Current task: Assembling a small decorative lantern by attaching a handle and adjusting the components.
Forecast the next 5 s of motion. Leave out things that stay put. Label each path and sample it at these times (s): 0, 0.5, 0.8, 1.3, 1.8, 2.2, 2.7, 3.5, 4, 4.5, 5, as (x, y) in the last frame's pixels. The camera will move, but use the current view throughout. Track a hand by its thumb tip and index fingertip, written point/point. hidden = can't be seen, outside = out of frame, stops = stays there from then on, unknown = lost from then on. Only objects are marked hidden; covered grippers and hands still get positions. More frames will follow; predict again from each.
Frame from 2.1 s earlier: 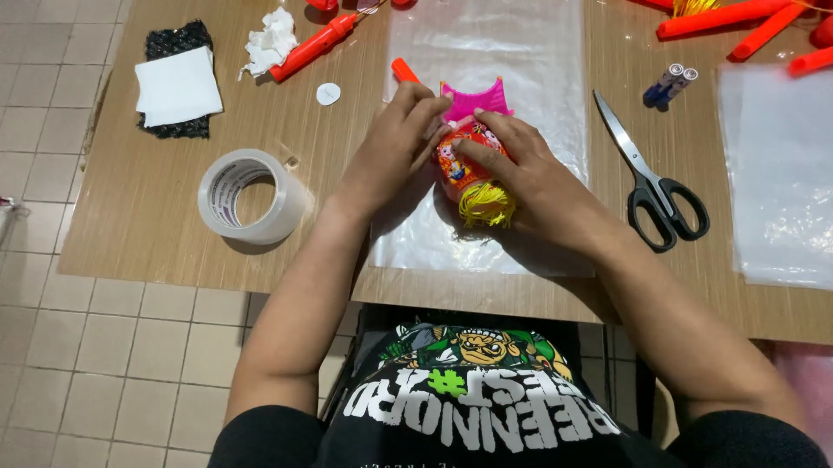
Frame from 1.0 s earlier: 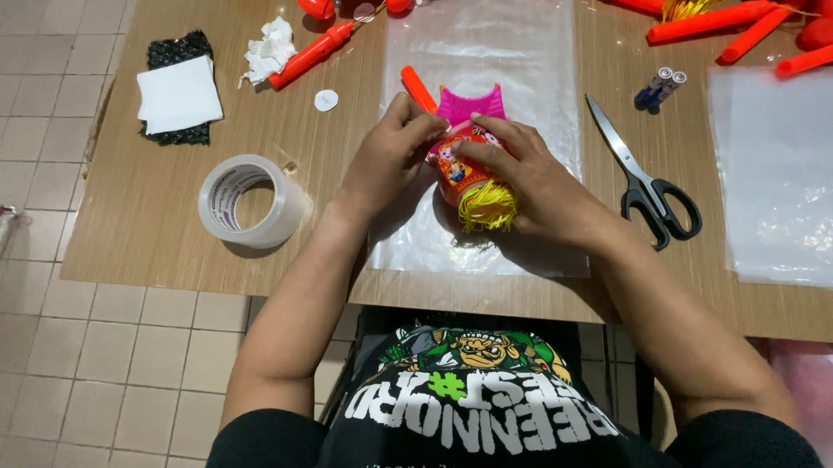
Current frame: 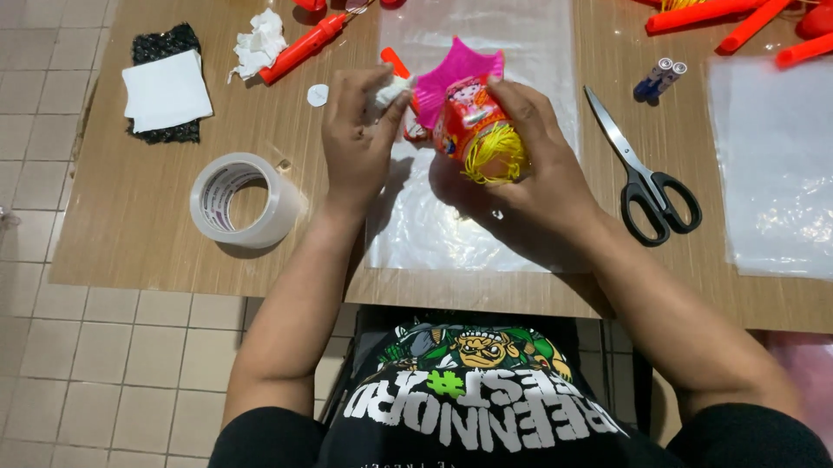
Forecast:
red toy lantern with pink roof and stick handle: (471, 117) (452, 137) (459, 137) (469, 124) (451, 138) (453, 143) (462, 137) (491, 126) (508, 112) (532, 112) (502, 120)
crumpled white tissue: (392, 92) (401, 114) (400, 119) (400, 118) (402, 116) (400, 119) (410, 126) (405, 116) (410, 107) (428, 108) (428, 110)
left hand: (406, 96)/(393, 73) (427, 115)/(400, 77) (421, 112)/(394, 103) (404, 97)/(399, 103) (427, 114)/(409, 124) (418, 108)/(412, 117) (426, 123)/(425, 106) (411, 119)/(410, 90) (407, 94)/(421, 88) (456, 130)/(440, 105) (449, 136)/(425, 118)
right hand: (478, 180)/(485, 82) (469, 212)/(452, 128) (455, 204)/(482, 106) (469, 199)/(481, 94) (467, 208)/(445, 135) (461, 213)/(470, 110) (467, 207)/(472, 109) (514, 164)/(518, 85) (581, 94)/(555, 106) (613, 74)/(518, 75) (545, 80)/(513, 83)

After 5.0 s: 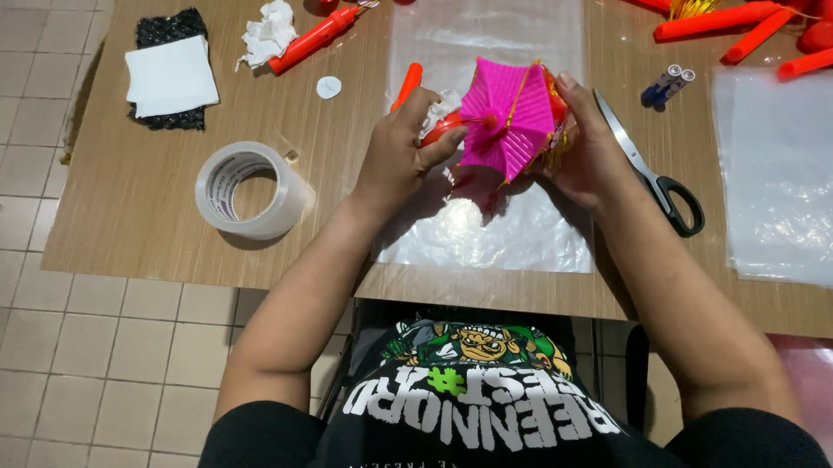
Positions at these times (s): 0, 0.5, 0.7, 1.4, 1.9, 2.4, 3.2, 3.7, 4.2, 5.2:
red toy lantern with pink roof and stick handle: (515, 120) (526, 143) (529, 149) (519, 157) (520, 145) (509, 149) (510, 145) (519, 122) (506, 120) (513, 111)
crumpled white tissue: (442, 107) (465, 125) (493, 146) (487, 143) (495, 151) (506, 149) (503, 143) (514, 155) (532, 171) (495, 136)
left hand: (463, 134)/(439, 115) (448, 137)/(468, 104) (490, 163)/(491, 133) (492, 197)/(491, 142) (504, 199)/(495, 158) (502, 174)/(509, 151) (492, 159)/(502, 141) (489, 192)/(512, 159) (520, 205)/(529, 166) (489, 148)/(488, 133)
right hand: (562, 81)/(527, 84) (559, 80)/(543, 116) (553, 85)/(534, 113) (533, 99)/(515, 107) (547, 108)/(516, 116) (532, 111)/(516, 116) (554, 92)/(537, 112) (577, 75)/(538, 88) (557, 86)/(536, 113) (559, 85)/(503, 117)

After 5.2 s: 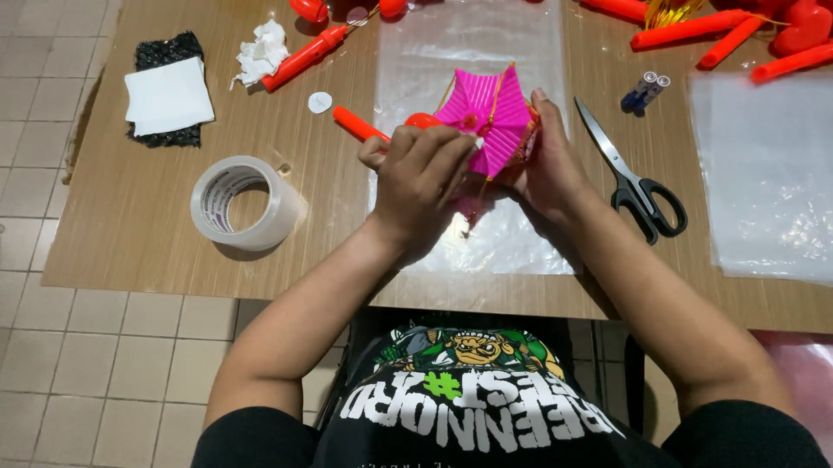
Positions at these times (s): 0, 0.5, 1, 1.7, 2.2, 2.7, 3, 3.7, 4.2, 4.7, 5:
red toy lantern with pink roof and stick handle: (495, 120) (499, 117) (515, 133) (526, 132) (530, 115) (516, 123) (519, 125) (494, 111) (489, 117) (488, 119) (497, 120)
crumpled white tissue: (476, 143) (475, 143) (460, 132) (455, 152) (464, 145) (472, 145) (453, 152) (482, 154) (482, 152) (490, 157) (477, 149)
left hand: (471, 155)/(470, 140) (465, 148)/(470, 141) (452, 140)/(451, 131) (451, 137)/(454, 131) (462, 144)/(464, 130) (466, 159)/(473, 143) (452, 142)/(455, 133) (473, 185)/(487, 160) (478, 178)/(487, 156) (487, 179)/(494, 159) (476, 163)/(481, 146)
right hand: (538, 93)/(486, 125) (544, 86)/(510, 105) (552, 90)/(522, 99) (576, 89)/(550, 92) (591, 82)/(561, 84) (563, 89)/(545, 102) (577, 88)/(546, 88) (476, 159)/(518, 90) (474, 165)/(484, 114) (478, 165)/(491, 113) (476, 160)/(501, 106)

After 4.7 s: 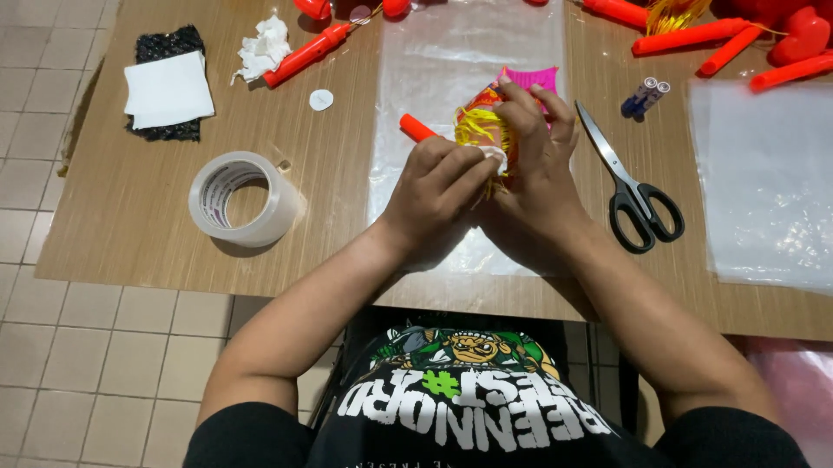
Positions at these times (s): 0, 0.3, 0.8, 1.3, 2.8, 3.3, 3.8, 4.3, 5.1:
red toy lantern with pink roof and stick handle: (492, 120) (501, 120) (493, 126) (531, 91) (488, 102) (463, 90) (472, 83) (459, 93) (457, 95)
crumpled white tissue: (493, 157) (480, 149) (470, 144) (440, 118) (442, 124) (444, 128) (483, 128) (488, 138) (497, 151)
left hand: (490, 179)/(497, 159) (479, 163)/(484, 146) (468, 154)/(473, 139) (435, 124)/(439, 112) (451, 128)/(440, 131) (448, 134)/(446, 128) (478, 160)/(493, 116) (471, 158)/(484, 139) (487, 169)/(498, 148)
right hand: (481, 165)/(495, 113) (478, 160)/(506, 106) (474, 176)/(483, 119) (532, 111)/(600, 56) (558, 81)/(534, 88) (455, 189)/(457, 151) (496, 122)/(488, 115) (506, 123)/(484, 117) (505, 124)/(479, 117)

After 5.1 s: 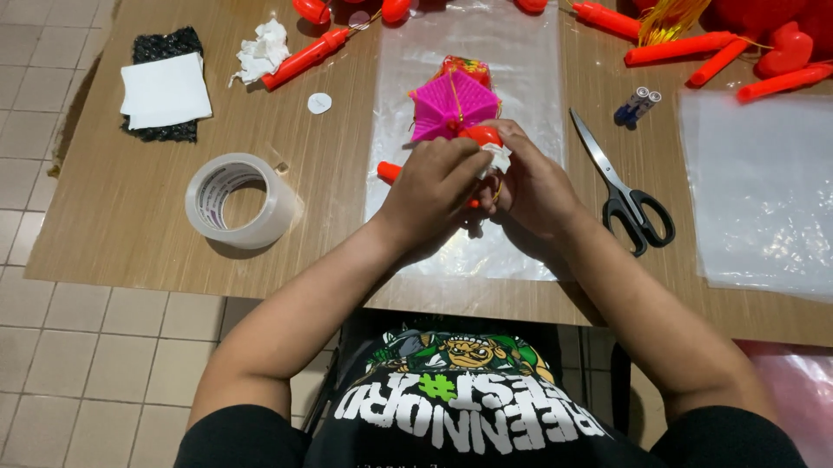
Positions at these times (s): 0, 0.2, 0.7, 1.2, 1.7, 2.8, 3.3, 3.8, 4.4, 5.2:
red toy lantern with pink roof and stick handle: (456, 104) (454, 104) (454, 102) (456, 98) (465, 97) (437, 95) (436, 99) (439, 98) (442, 101) (452, 95)
crumpled white tissue: (495, 159) (467, 134) (466, 134) (464, 130) (471, 139) (475, 150) (476, 151) (480, 155) (479, 149) (472, 145)
left hand: (485, 176)/(496, 156) (460, 149)/(462, 127) (460, 149)/(463, 132) (459, 145)/(459, 129) (470, 156)/(470, 136) (474, 162)/(476, 149) (472, 162)/(477, 145) (473, 166)/(482, 148) (469, 162)/(478, 146) (467, 157)/(471, 143)
right hand: (502, 133)/(477, 125) (498, 143)/(478, 138) (501, 135)/(481, 130) (503, 135)/(480, 129) (469, 171)/(512, 121) (469, 176)/(506, 121) (455, 192)/(497, 124) (468, 184)/(502, 123) (454, 201)/(489, 131) (465, 179)/(512, 119)

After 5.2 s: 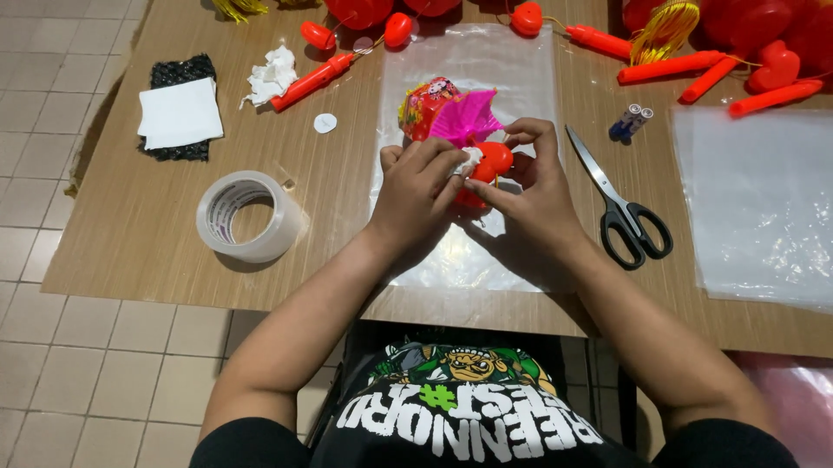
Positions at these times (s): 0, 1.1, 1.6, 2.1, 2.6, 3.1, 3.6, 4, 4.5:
crumpled white tissue: (469, 160) (447, 143) (429, 132) (440, 139) (421, 120) (423, 118) (441, 132) (471, 156) (417, 128)
left hand: (464, 172)/(468, 158) (446, 153)/(448, 138) (433, 141)/(431, 126) (443, 147)/(441, 134) (419, 136)/(419, 116) (418, 131)/(420, 116) (432, 148)/(438, 129) (465, 174)/(473, 155) (418, 141)/(418, 127)
right hand: (462, 192)/(505, 135) (492, 157)/(534, 114) (487, 171)/(507, 151) (476, 189)/(479, 170) (487, 166)/(469, 156) (485, 169)/(479, 144) (483, 174)/(486, 138) (481, 180)/(486, 149) (494, 174)/(493, 151)

